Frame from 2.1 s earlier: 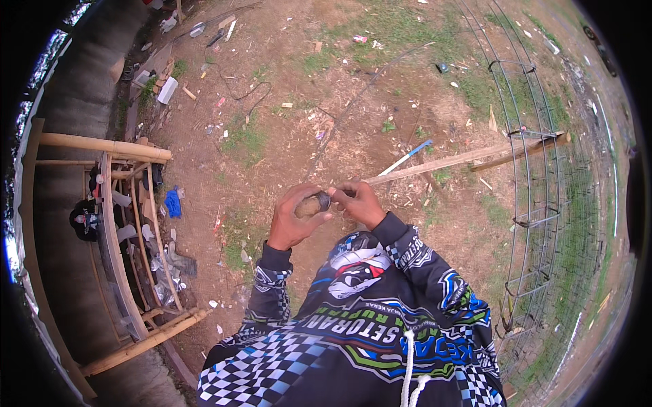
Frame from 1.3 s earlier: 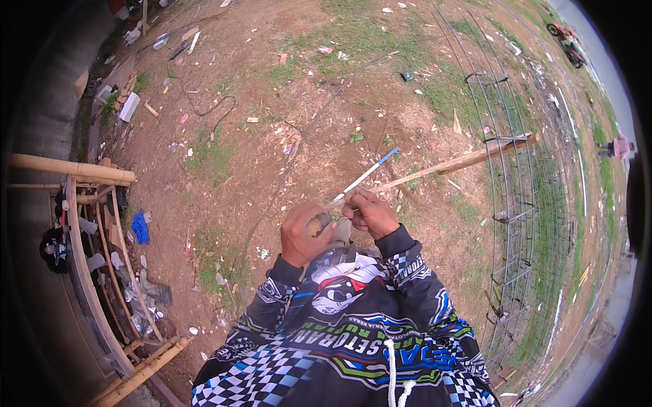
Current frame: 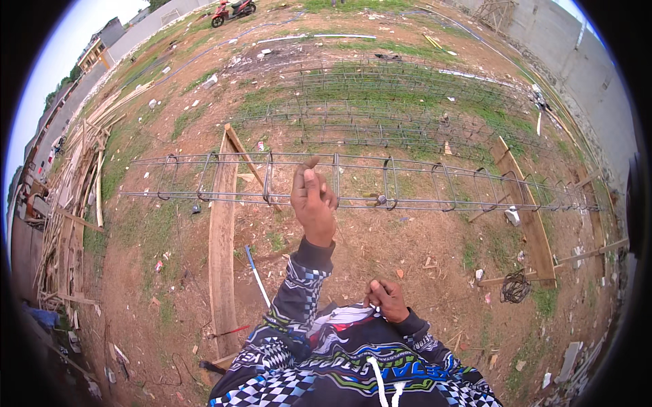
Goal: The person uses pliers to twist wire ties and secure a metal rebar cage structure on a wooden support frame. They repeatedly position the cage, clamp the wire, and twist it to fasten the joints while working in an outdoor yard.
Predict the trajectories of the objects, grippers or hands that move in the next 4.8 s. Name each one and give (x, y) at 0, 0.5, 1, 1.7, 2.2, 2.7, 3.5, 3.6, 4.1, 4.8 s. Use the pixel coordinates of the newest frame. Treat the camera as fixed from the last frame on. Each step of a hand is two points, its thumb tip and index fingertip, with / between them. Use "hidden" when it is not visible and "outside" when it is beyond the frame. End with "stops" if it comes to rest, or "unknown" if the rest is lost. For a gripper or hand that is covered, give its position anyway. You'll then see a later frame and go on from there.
small coil of tie wire: (314, 185) (383, 155) (400, 130) (419, 139) (490, 189) (471, 202) (478, 207) stops
left hand: (305, 169)/(316, 159) (384, 137)/(387, 133) (395, 113)/(405, 117) (413, 122)/(419, 122) (487, 173)/(487, 174) (478, 202)/(471, 201) (486, 204)/(476, 211) stops
right hand: (373, 285)/(369, 296) (428, 284)/(428, 289) (445, 260)/(446, 263) (496, 235)/(497, 223) (503, 240)/(502, 229) (479, 241)/(475, 241) (479, 226)/(474, 225) (478, 226)/(474, 225) (483, 222)/(480, 221) (500, 205)/(499, 205)

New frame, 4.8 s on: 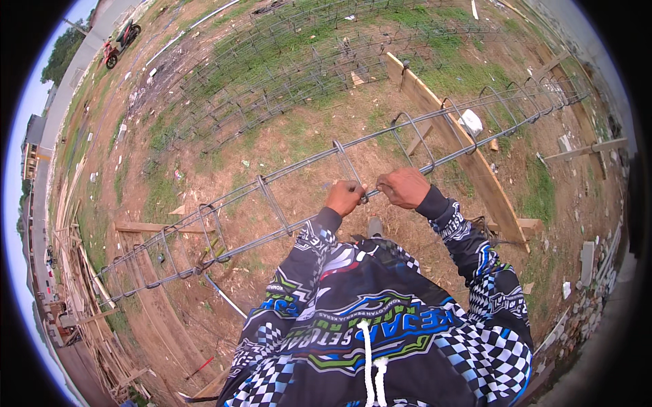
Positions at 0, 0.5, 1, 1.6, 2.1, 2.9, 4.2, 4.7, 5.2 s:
pliers with yellow-green handles: (210, 254) (210, 254) (210, 254) (210, 254) (210, 254) (210, 254) hidden (211, 257) (193, 273)
small coil of tie wire: (358, 191) (352, 194) (356, 192) (364, 193) (374, 189) (372, 190) (202, 267) (207, 270) (180, 296)
left hand: (366, 187)/(361, 199) (365, 189)/(360, 200) (368, 189)/(362, 200) (372, 188)/(368, 198) (377, 185)/(372, 193) (382, 187)/(374, 198) (202, 249)/(200, 251) (211, 260)/(206, 266) (181, 286)/(177, 289)
right hand: (381, 190)/(384, 186) (374, 194)/(378, 198) (373, 175)/(381, 177) (377, 211)/(383, 210) (379, 210)/(376, 207) (382, 221)/(383, 216) (392, 181)/(393, 177) (317, 211)/(316, 201) (346, 185)/(348, 172)

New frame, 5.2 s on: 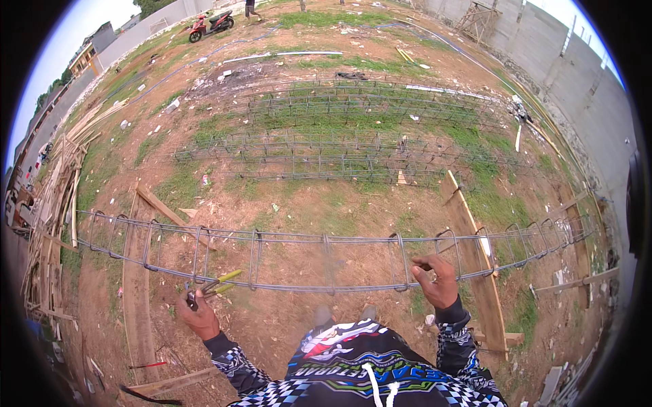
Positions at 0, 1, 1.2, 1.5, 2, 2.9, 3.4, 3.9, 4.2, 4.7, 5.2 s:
pliers with yellow-green handles: (216, 286) (451, 278) (437, 295) (428, 289) (422, 287) (422, 294) (432, 296) (434, 281) (434, 279) (434, 290) (432, 271)
small coil of tie wire: (192, 300) (395, 280) (401, 286) (402, 286) hidden hidden hidden hidden hidden hidden hidden
left hand: (199, 292)/(191, 292) (401, 289)/(398, 274) (407, 295)/(401, 285) (413, 295)/(403, 285) (416, 297)/(401, 287) (414, 277)/(405, 284) (418, 277)/(407, 280) (419, 275)/(411, 280) stops
right hand: (414, 271)/(417, 262) (457, 303)/(450, 275) (451, 315)/(436, 287) (446, 306)/(427, 284) (439, 298)/(433, 285) (435, 310)/(438, 292) (435, 314)/(443, 297) (449, 283)/(440, 268) (447, 283)/(445, 271) (445, 308)/(454, 287) (448, 270)/(437, 256)

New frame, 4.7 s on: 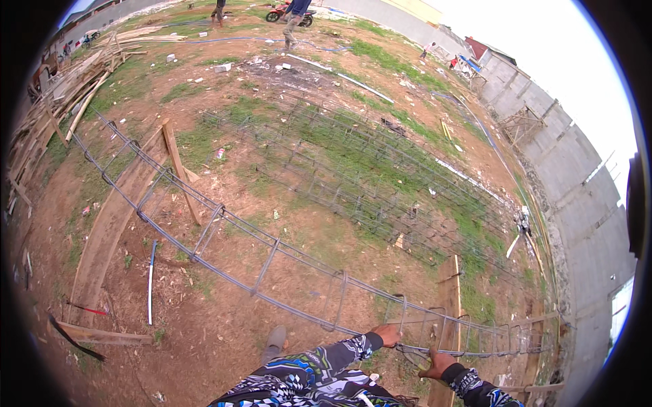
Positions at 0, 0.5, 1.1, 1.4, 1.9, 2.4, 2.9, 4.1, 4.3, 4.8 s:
pliers with yellow-green handles: (414, 355) (418, 339) (420, 360) (417, 355) (415, 354) (420, 351) (412, 358) (411, 393) (452, 395) (444, 388)
small coil of tie wire: hidden hidden hidden hidden hidden hidden hidden (392, 376) (404, 358) (401, 366)
left hand: (403, 335)/(390, 338) (404, 334)/(392, 338) (406, 336)/(394, 340) (405, 334)/(393, 339) (405, 335)/(395, 340) (406, 334)/(396, 338) (404, 337)/(396, 338) (403, 374)/(398, 378) (413, 354)/(409, 358) (411, 364)/(406, 363)
right hand: (419, 374)/(431, 358) (435, 342)/(430, 327) (424, 363)/(425, 373) (425, 369)/(437, 353) (429, 365)/(430, 359) (427, 367)/(438, 346) (419, 370)/(434, 357) (375, 399)/(385, 390) (417, 398)/(429, 393) (427, 384)/(423, 387)

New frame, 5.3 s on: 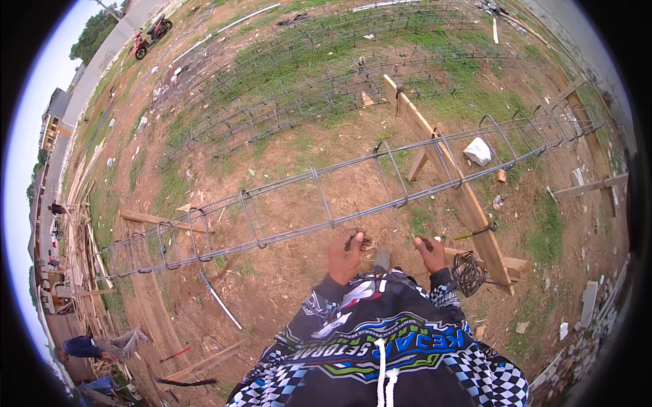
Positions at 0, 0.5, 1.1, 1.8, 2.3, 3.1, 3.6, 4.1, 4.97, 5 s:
small coil of tie wire: (352, 243) hidden hidden (441, 180) (432, 175) (444, 180) (442, 180) (437, 175) (442, 184) (442, 184)
left hand: (360, 234)/(363, 233) (407, 192)/(378, 180) (386, 181)/(372, 179) (455, 177)/(442, 190) (449, 174)/(440, 170) (457, 174)/(445, 190) (451, 175)/(444, 187) (448, 172)/(441, 184) (454, 180)/(445, 192) (454, 179)/(444, 190)
right hand: (418, 241)/(417, 240) (454, 231)/(446, 229) (475, 196)/(467, 199) (463, 235)/(460, 235) (458, 208)/(454, 206) (459, 207)/(455, 203) (452, 207)/(447, 205) (455, 205)/(449, 206) (471, 201)/(474, 204) (469, 204)/(471, 207)

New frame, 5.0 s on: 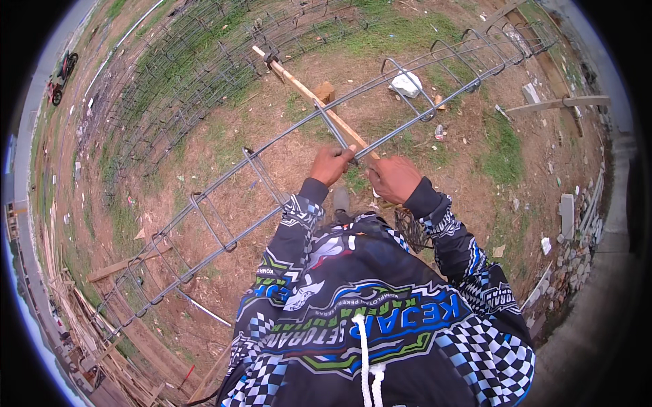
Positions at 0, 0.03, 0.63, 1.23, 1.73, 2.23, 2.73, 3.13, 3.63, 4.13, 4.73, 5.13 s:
small coil of tie wire: (340, 155) (340, 155) (338, 151) (328, 138) (323, 175) (459, 202) (450, 213) (510, 142) (525, 60) (502, 52) (502, 38) (509, 42)
left hand: (353, 148)/(348, 162) (353, 147)/(347, 159) (351, 146)/(345, 147) (345, 138)/(332, 136) (346, 168)/(328, 161) (476, 203)/(457, 194) (460, 203)/(446, 209) (516, 144)/(509, 141) (529, 61)/(524, 59) (509, 55)/(503, 56) (505, 38)/(501, 37) (510, 40)/(507, 41)
right hand: (375, 175)/(381, 175) (373, 178)/(379, 178) (355, 196)/(351, 197) (351, 213)/(350, 209) (423, 314)/(417, 313) (445, 315)/(442, 312) (482, 277)/(478, 278) (509, 233)/(506, 234) (546, 143)/(545, 152) (541, 51)/(541, 51) (534, 47)/(533, 50) (532, 45)/(529, 48)

